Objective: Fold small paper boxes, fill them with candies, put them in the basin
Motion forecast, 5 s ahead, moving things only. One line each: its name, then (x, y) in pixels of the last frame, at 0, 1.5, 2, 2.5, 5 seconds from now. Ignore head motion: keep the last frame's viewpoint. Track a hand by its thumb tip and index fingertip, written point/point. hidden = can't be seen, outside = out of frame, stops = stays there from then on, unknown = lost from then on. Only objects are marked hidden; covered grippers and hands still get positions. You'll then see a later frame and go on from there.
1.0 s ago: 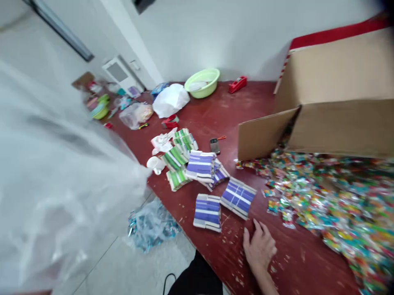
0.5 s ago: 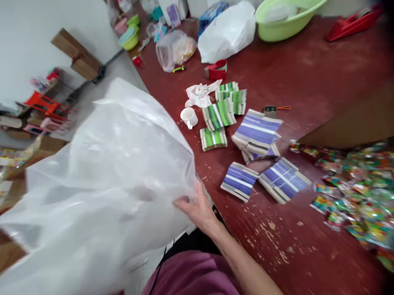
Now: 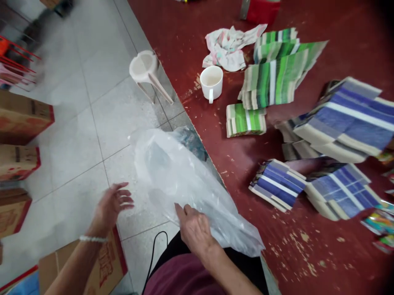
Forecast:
large translucent plastic bag: (188, 188) hidden (210, 212) (210, 210) (217, 201)
left hand: (134, 188)/(138, 187) (168, 199)/(163, 195) (213, 228)/(216, 217) (216, 231)/(216, 231) (228, 222)/(230, 223)

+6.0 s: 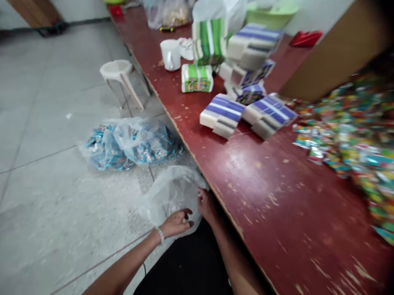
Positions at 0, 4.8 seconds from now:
large translucent plastic bag: (172, 197) (219, 257)
stack of flat purple boxes: (222, 115) (305, 222)
white paper band: (224, 108) (313, 211)
left hand: (191, 223)/(194, 214) (310, 225)/(327, 215)

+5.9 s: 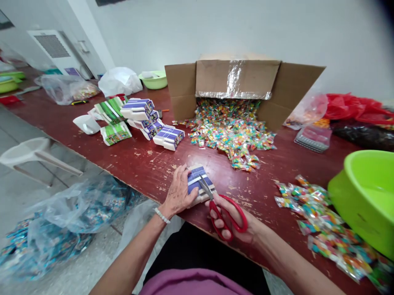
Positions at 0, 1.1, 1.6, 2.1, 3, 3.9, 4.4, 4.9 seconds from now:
stack of flat purple boxes: (198, 184) (201, 184) (200, 185) (201, 186) (205, 182) (216, 190) (226, 194) (227, 195)
stack of flat purple boxes: hidden hidden hidden hidden hidden (184, 195) (171, 174) (168, 176)
white paper band: (197, 178) hidden hidden (209, 175) hidden (200, 192) (201, 191) (204, 193)
left hand: (196, 187)/(192, 173) (198, 183)/(195, 168) (189, 175)/(189, 162) (186, 166)/(192, 169) unknown

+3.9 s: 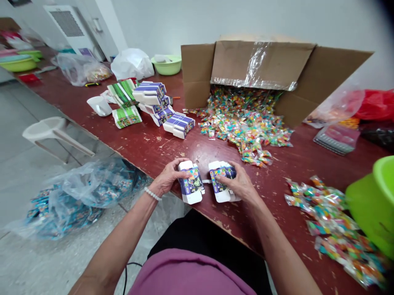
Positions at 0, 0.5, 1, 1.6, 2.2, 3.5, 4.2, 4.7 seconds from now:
stack of flat purple boxes: (223, 180) (233, 186) (234, 187) (238, 186) (235, 185) (203, 161) (203, 156) (207, 157)
stack of flat purple boxes: (191, 181) (179, 160) (176, 162) (181, 158) (180, 135) (177, 138) stops
white paper band: (207, 181) (208, 180) (210, 182) (218, 180) (217, 177) (180, 143) (189, 164) (192, 169)
left hand: (192, 175)/(190, 162) (175, 156)/(166, 148) (174, 163)/(163, 151) (183, 162)/(170, 153) (180, 138)/(171, 130) (177, 135)/(176, 133) (191, 154)/(195, 153) (191, 158)/(198, 159)
right hand: (217, 176)/(228, 162) (227, 181)/(237, 167) (229, 180)/(240, 168) (231, 178)/(243, 168) (232, 176)/(243, 168) (202, 159)/(216, 153) (206, 154)/(214, 151) (210, 155)/(222, 143)

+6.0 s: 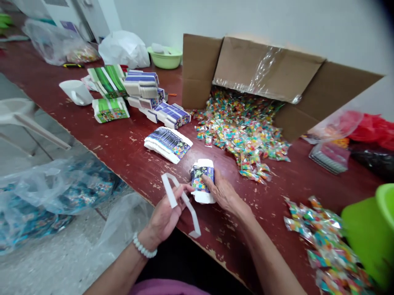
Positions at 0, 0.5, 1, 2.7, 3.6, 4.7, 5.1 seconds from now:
stack of flat purple boxes: (203, 179) (206, 172) (207, 169) (228, 179) (208, 173) stops
white paper band: (182, 201) (191, 190) (203, 191) hidden hidden hidden hidden
left hand: (184, 186)/(191, 190) (195, 177)/(200, 181) (197, 176)/(203, 177) (248, 214)/(250, 199) (221, 201)/(216, 178) outside/(260, 276) (277, 293)/(261, 264)
right hand: (203, 176)/(207, 171) (209, 170)/(210, 171) (209, 169)/(216, 165) unknown

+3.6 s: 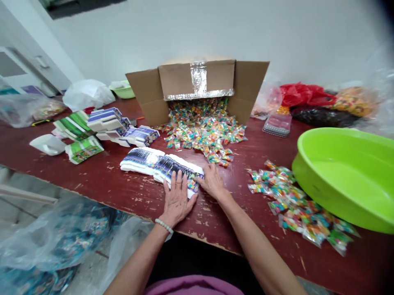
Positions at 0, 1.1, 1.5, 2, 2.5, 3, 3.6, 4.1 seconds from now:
small purple paper box: hidden (191, 225) (201, 226) (203, 217) (205, 220) (193, 233) (195, 233) (201, 234)
left hand: (195, 192)/(186, 175) (211, 244)/(211, 229) (218, 234)/(217, 223) (206, 216)/(194, 193) (207, 215)/(205, 202) (191, 202)/(204, 202) (197, 206)/(210, 221) (206, 206)/(212, 218)
right hand: (196, 177)/(201, 170) (186, 225)/(185, 214) (205, 216)/(205, 193) (207, 204)/(212, 194) (210, 202)/(211, 193) (199, 213)/(198, 217) (201, 213)/(200, 215) (206, 214)/(206, 215)

